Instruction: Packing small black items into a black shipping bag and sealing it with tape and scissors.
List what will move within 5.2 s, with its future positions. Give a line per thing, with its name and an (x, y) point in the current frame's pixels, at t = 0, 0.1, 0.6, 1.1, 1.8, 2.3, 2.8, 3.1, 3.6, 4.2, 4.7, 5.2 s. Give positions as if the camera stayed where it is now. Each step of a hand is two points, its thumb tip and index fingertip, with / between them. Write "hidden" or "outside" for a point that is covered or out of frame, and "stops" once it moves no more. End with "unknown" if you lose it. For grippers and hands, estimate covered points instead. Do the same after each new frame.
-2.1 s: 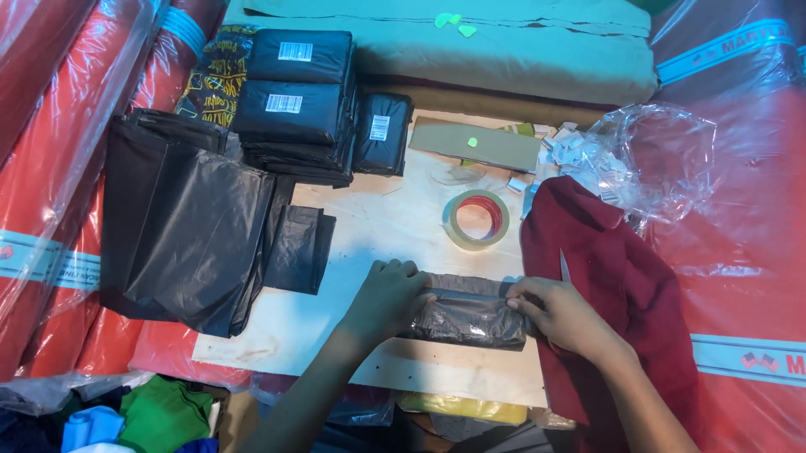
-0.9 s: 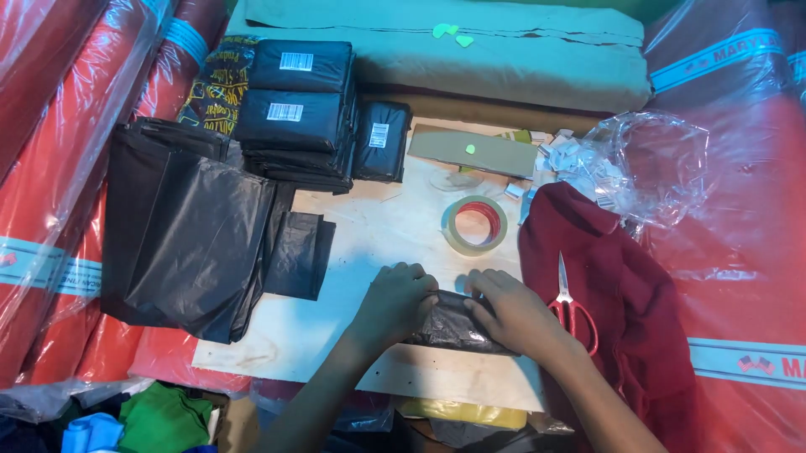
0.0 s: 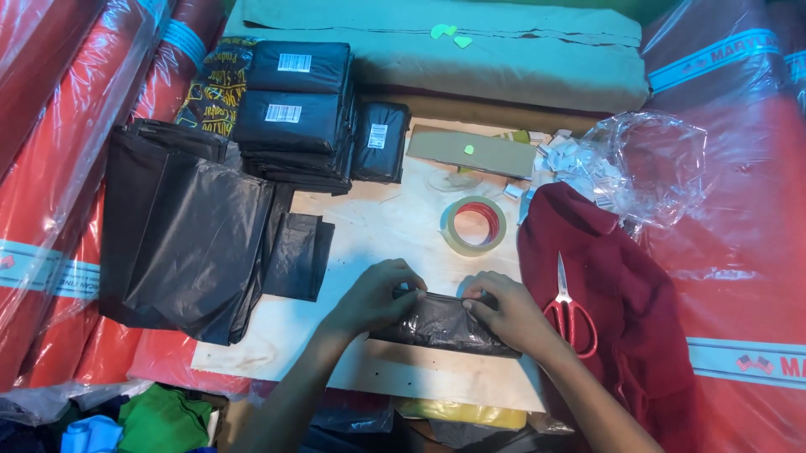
roll of clear tape: (472, 225) (472, 225) (472, 225) (472, 225) (472, 225) (472, 225) (472, 225) (472, 225) (472, 225) (468, 236) (463, 278) (463, 278)
left hand: (425, 293)/(427, 290) (415, 292)/(417, 291) (455, 320)/(457, 304) (456, 362)/(457, 310) (450, 355)/(456, 311) (446, 355)/(459, 319) (407, 336)/(395, 306) (464, 365)/(463, 313) (452, 360)/(455, 316) (459, 359)/(455, 314) (456, 360)/(456, 318) (455, 294)/(443, 258)
right hand: (466, 306)/(465, 296) (469, 307)/(467, 296) (468, 308)/(469, 304) (486, 317)/(486, 309) (472, 355)/(468, 314) (484, 341)/(482, 311) (456, 352)/(454, 314) (458, 352)/(453, 313) (477, 348)/(475, 321) (470, 268)/(468, 255) (471, 303)/(464, 298) (472, 307)/(463, 304)

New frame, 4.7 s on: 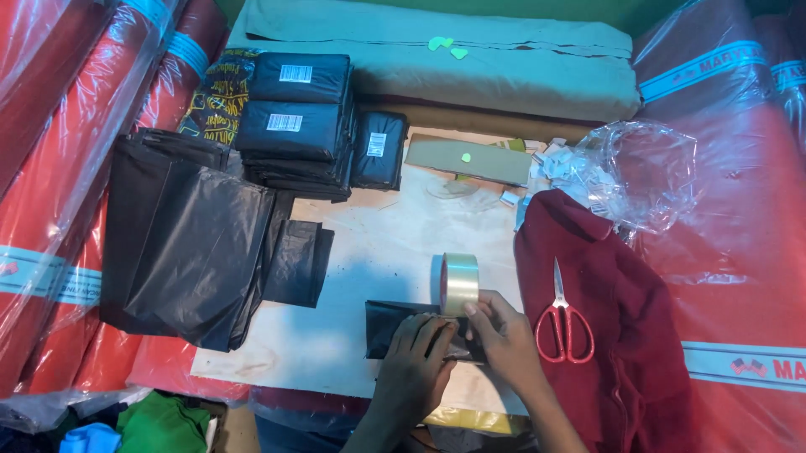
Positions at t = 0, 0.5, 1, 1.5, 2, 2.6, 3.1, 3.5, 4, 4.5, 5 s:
roll of clear tape: (460, 283) (459, 284) (461, 285) (460, 287) (461, 284) (460, 275) (452, 263) stops
red-handled scissors: (562, 315) (562, 315) (562, 315) (562, 315) (562, 315) (562, 315) (562, 315) (562, 315) (558, 309) (543, 295) (527, 250)
left hand: (453, 365)/(454, 323) (452, 298)/(439, 263) (456, 273)/(457, 267) (457, 272)/(460, 265) (454, 260)/(454, 263) (463, 238)/(460, 241) (458, 240)/(446, 192) (461, 234)/(460, 223) (460, 241)/(465, 219) (461, 248)/(465, 226) (460, 250)/(468, 227)
right hand: (468, 308)/(461, 303) (469, 312)/(461, 309) (469, 312)/(466, 302) (468, 313)/(466, 311) (471, 303)/(466, 297) (469, 263)/(482, 239) (477, 229)/(469, 228) (479, 220)/(470, 219) (548, 340)/(574, 328) (540, 326)/(543, 280) (538, 280)/(518, 235)

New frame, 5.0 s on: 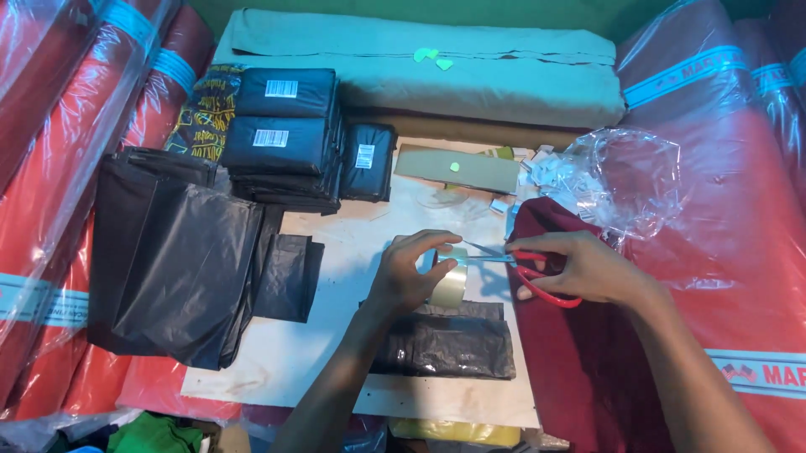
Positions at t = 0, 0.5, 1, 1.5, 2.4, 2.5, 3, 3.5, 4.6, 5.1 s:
roll of clear tape: (448, 277) (448, 279) (448, 277) (447, 276) (449, 278) (449, 279) (449, 281) (448, 282) (466, 255) (475, 233)
red-handled scissors: (516, 263) (505, 259) (516, 263) (556, 305) (525, 280) (519, 267) (502, 258) (507, 263) (558, 329) (558, 332)
left hand: (451, 263)/(458, 240) (450, 262)/(460, 242) (449, 259)/(458, 233) (450, 260)/(456, 230) (447, 258)/(459, 233) (446, 259)/(460, 234) (449, 260)/(459, 234) (446, 261)/(457, 230) (454, 253)/(430, 199) (421, 277)/(412, 224)
right hand: (529, 292)/(508, 247) (518, 294)/(504, 250) (529, 287)/(510, 255) (551, 317)/(562, 292) (535, 313)/(518, 262) (532, 297)/(514, 251) (512, 284)/(497, 247) (520, 284)/(501, 252) (546, 313)/(557, 310) (479, 262)/(473, 248)

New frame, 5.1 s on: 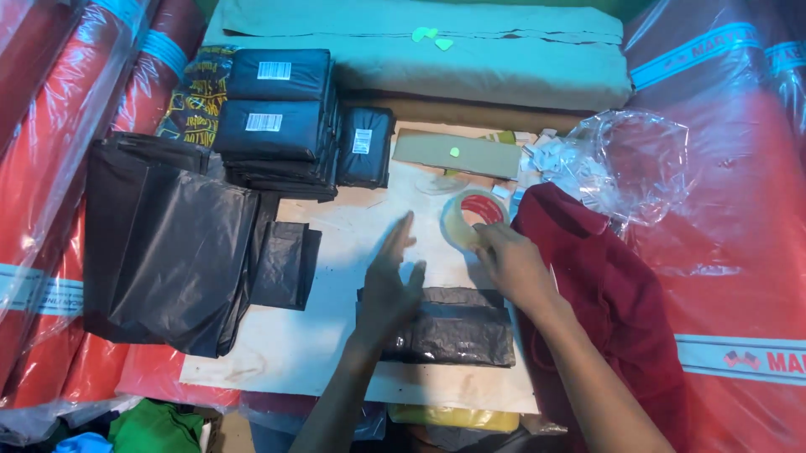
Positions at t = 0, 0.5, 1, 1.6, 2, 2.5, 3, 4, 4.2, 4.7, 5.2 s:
left hand: (419, 264)/(410, 210) (430, 288)/(436, 247) (442, 306)/(447, 264) (452, 316)/(447, 277) (453, 314)/(455, 278) (451, 315)/(450, 278) (459, 327)/(455, 291) (462, 338)/(470, 304) (462, 340)/(474, 314) (472, 379)/(480, 334) (463, 368)/(472, 338)
right hand: (478, 249)/(473, 234) (458, 336)/(447, 307) (453, 336)/(449, 310) (472, 303)/(460, 282) (461, 303)/(459, 291) (462, 318)/(462, 312) (460, 343)/(461, 324) (473, 294)/(465, 292) (474, 296)/(469, 292) (503, 287)/(497, 277) (476, 313)/(471, 318)

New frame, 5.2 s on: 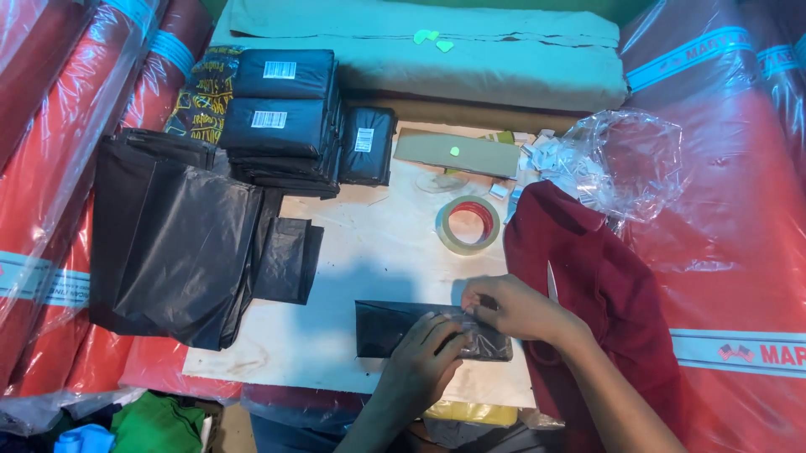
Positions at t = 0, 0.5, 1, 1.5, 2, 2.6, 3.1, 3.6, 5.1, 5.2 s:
left hand: (460, 362)/(469, 332) (460, 362)/(458, 332) (459, 364)/(458, 329) (458, 363)/(459, 330) (456, 365)/(463, 338) (462, 364)/(466, 336) (464, 328)/(460, 314) (402, 331)/(405, 313) (410, 363)/(414, 330) (409, 366)/(411, 334)
right hand: (473, 308)/(468, 313) (459, 312)/(453, 319) (461, 313)/(454, 321) (462, 315)/(455, 320) (463, 314)/(463, 303) (465, 315)/(470, 309) (471, 325)/(468, 319) (462, 333)/(458, 312) (417, 353)/(409, 326) (417, 333)/(410, 314)

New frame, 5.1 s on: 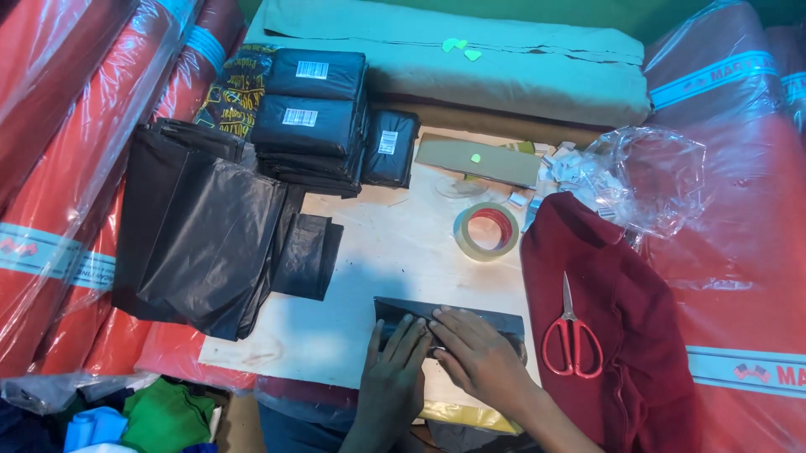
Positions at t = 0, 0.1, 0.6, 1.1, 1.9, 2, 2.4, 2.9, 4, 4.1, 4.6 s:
left hand: (427, 364)/(433, 331) (426, 367)/(431, 334) (437, 351)/(427, 307) (429, 329)/(426, 300) (427, 335)/(420, 309) (421, 322)/(422, 306) (417, 320)/(406, 311) (414, 320)/(414, 306) (406, 321)/(393, 287) (407, 322)/(401, 291) (420, 338)/(418, 315)
right hand: (437, 353)/(430, 326) (438, 334)/(431, 315) (428, 299)/(421, 298) (432, 295)/(426, 297) (437, 301)/(434, 301) (438, 302)/(434, 303) (437, 303)/(433, 304) (436, 306)/(432, 306) (431, 324)/(421, 309) (431, 325)/(421, 312) (428, 331)/(427, 322)

